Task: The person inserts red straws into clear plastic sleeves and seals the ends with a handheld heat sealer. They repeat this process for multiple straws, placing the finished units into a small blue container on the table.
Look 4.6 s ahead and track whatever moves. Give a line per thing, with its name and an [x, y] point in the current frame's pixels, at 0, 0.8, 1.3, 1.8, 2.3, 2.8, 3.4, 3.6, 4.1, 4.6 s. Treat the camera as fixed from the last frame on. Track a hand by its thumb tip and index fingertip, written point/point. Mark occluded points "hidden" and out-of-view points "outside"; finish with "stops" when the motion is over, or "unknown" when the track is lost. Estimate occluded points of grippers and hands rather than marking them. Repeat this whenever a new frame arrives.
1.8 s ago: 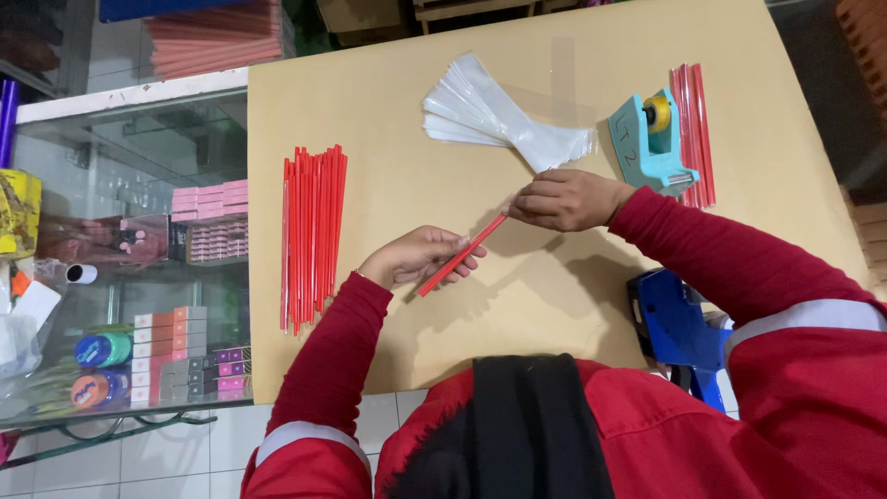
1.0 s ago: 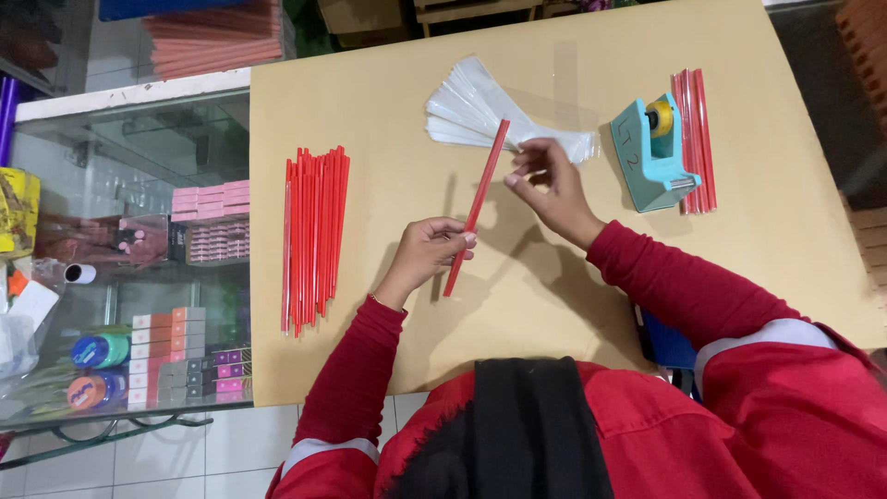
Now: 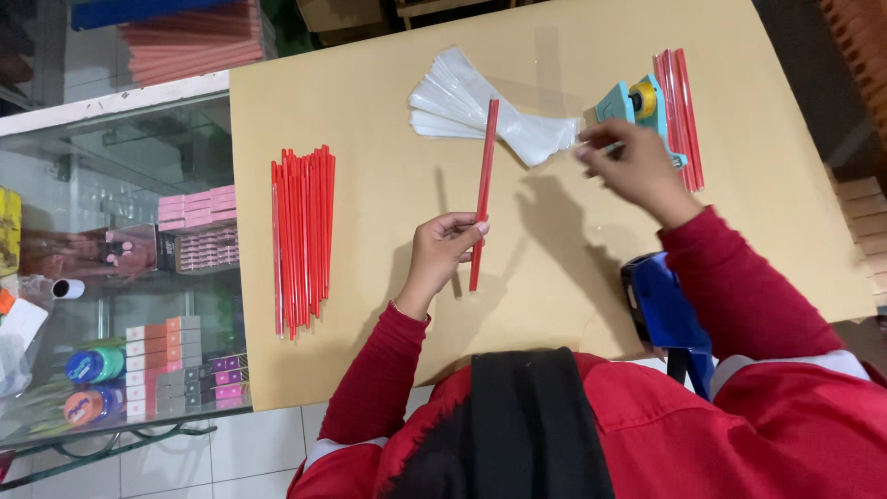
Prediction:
red straws in clear plastic sleeve: [484, 195] [506, 201] [506, 185] [510, 172] [518, 173] [516, 171] [525, 176] [518, 170] [504, 171] [516, 183]
left hand: [485, 229]/[481, 219] [505, 231]/[501, 223] [510, 221]/[505, 212] [520, 219]/[512, 207] [527, 225]/[519, 214] [525, 226]/[517, 212] [527, 232]/[520, 217] [519, 227]/[514, 213] [518, 231]/[510, 220] [525, 244]/[518, 232]
right hand: [581, 155]/[578, 138] [678, 144]/[688, 148] [668, 177]/[666, 184] [606, 189]/[603, 193] [538, 195]/[537, 199] [525, 188]/[529, 190] [522, 186]/[535, 194] [517, 204]/[531, 191] [541, 188]/[546, 180] [524, 203]/[527, 207]

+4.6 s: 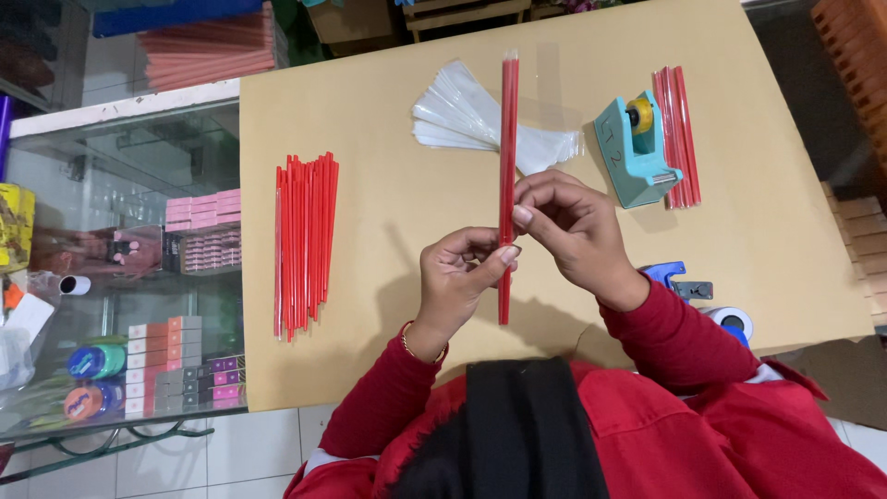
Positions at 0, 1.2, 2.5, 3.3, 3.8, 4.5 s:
red straws in clear plastic sleeve: [507, 191] [515, 214] [489, 248] [479, 260] [484, 266] [490, 258]
left hand: [515, 250]/[510, 239] [514, 267]/[515, 263] [467, 200]/[467, 189] [484, 218]/[482, 210] [489, 231]/[490, 225] [497, 230]/[496, 222]
right hand: [514, 210]/[518, 215] [513, 265]/[502, 212] [481, 243]/[475, 246] [488, 212]/[484, 185] [492, 172]/[494, 175] [550, 139]/[534, 149]

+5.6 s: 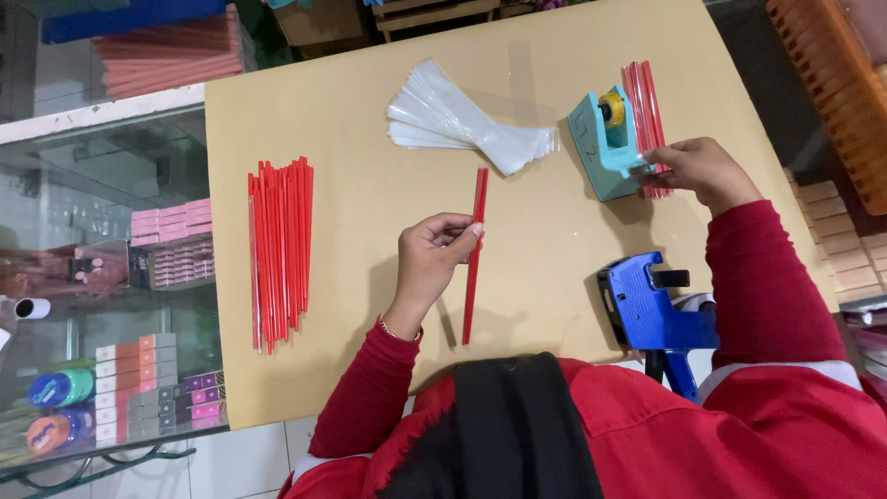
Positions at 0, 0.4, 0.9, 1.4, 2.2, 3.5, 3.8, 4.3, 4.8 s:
red straws in clear plastic sleeve: [474, 255] [472, 248] [475, 246] [473, 247] [476, 250] [477, 256] [479, 263] [493, 277] [492, 285]
left hand: [479, 229]/[478, 226] [473, 222]/[473, 221] [477, 222]/[474, 216] [475, 224]/[470, 218] [478, 226]/[475, 220] [480, 232]/[478, 224] [483, 233]/[483, 226] [497, 252]/[501, 248] [494, 250]/[502, 248]
right hand: [646, 155]/[642, 163] [645, 179]/[640, 181] [559, 190]/[559, 198] [490, 177]/[491, 188] [483, 171]/[486, 180] [487, 177]/[489, 183] [490, 175]/[482, 184] [496, 194]/[478, 162] [503, 217]/[487, 192]

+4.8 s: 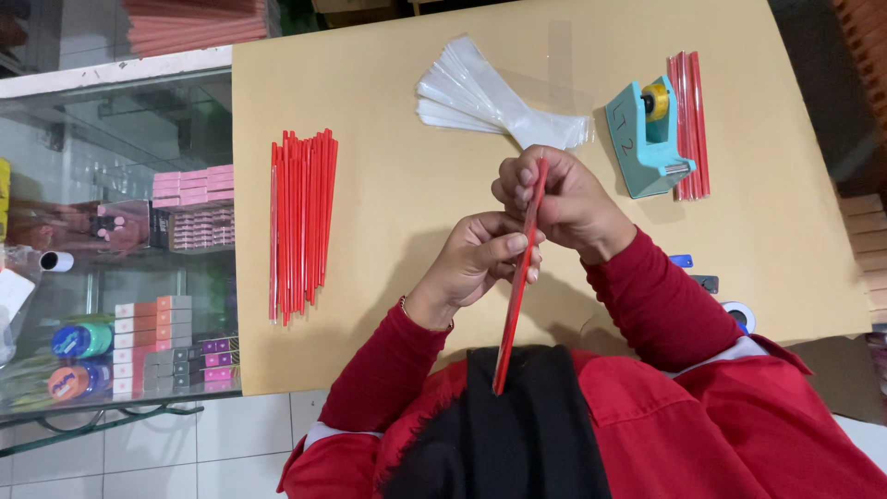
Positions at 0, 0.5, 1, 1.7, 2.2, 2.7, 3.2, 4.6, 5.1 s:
red straws in clear plastic sleeve: [521, 274] [512, 233] [519, 183] [418, 142] [433, 155] [444, 151] [462, 156] [474, 156] [471, 157]
left hand: [526, 239]/[533, 237] [514, 202]/[515, 191] [508, 243]/[506, 223] [466, 196]/[454, 186] [466, 195]/[465, 190] [478, 196]/[473, 192] [489, 200]/[484, 200] [504, 203]/[498, 201] [499, 202]/[495, 202]
right hand: [542, 205]/[525, 178] [494, 152]/[497, 163] [537, 95]/[521, 101] [486, 230]/[488, 225] [500, 223]/[500, 220] [631, 164]/[629, 153] [682, 153]/[681, 161] [549, 242]/[548, 239] [532, 245]/[531, 241]

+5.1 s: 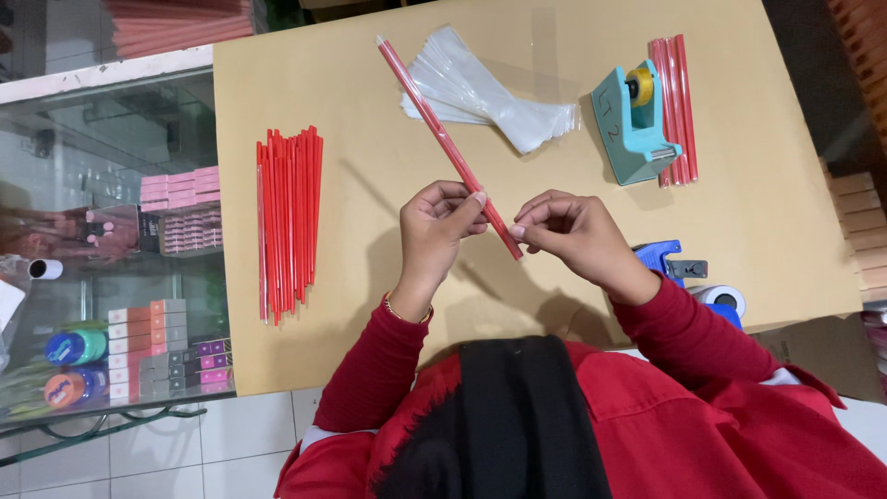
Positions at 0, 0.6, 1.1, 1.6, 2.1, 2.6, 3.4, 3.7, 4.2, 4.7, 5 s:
red straws in clear plastic sleeve: [450, 150] [447, 148] [447, 147] [452, 154] [433, 137] [419, 137] [406, 145] [395, 147] [404, 158] [385, 166] [375, 167]
left hand: [480, 194]/[477, 195] [482, 196]/[477, 193] [477, 196]/[473, 190] [481, 198]/[480, 192] [477, 196]/[469, 192] [475, 201]/[465, 196] [468, 199]/[459, 194] [460, 195]/[449, 189] [466, 206]/[456, 198] [458, 199]/[446, 192] [463, 207]/[452, 204]
right hand: [515, 237]/[514, 232] [512, 237]/[514, 231] [509, 239]/[508, 237] [513, 241]/[509, 240] [508, 254]/[505, 210] [509, 233]/[504, 236] [504, 233]/[508, 230] [506, 235]/[510, 233] [521, 241]/[492, 222] [511, 233]/[507, 209] [505, 226]/[494, 210]

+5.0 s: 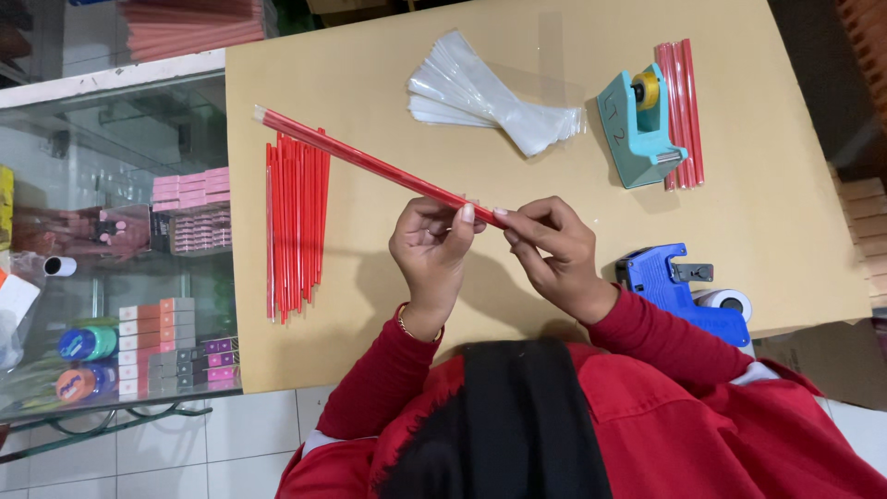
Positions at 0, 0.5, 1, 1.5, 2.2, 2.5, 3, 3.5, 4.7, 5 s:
red straws in clear plastic sleeve: [384, 169] [448, 144] [453, 167] [423, 170] [492, 195] stops
left hand: [469, 209]/[458, 206] [485, 206]/[478, 200] [422, 172]/[407, 152] [420, 168]/[420, 163] [506, 216]/[502, 211] [507, 213]/[503, 205] [489, 199]/[468, 178] [488, 199]/[481, 186] stops
right hand: [511, 229]/[500, 212] [494, 226]/[482, 246] [496, 249]/[482, 245] [498, 257]/[486, 253] [493, 167]/[495, 153] [497, 162]/[502, 164] [494, 185]/[505, 156] [493, 185]/[500, 181] [494, 186]/[502, 178] [502, 191]/[501, 181]

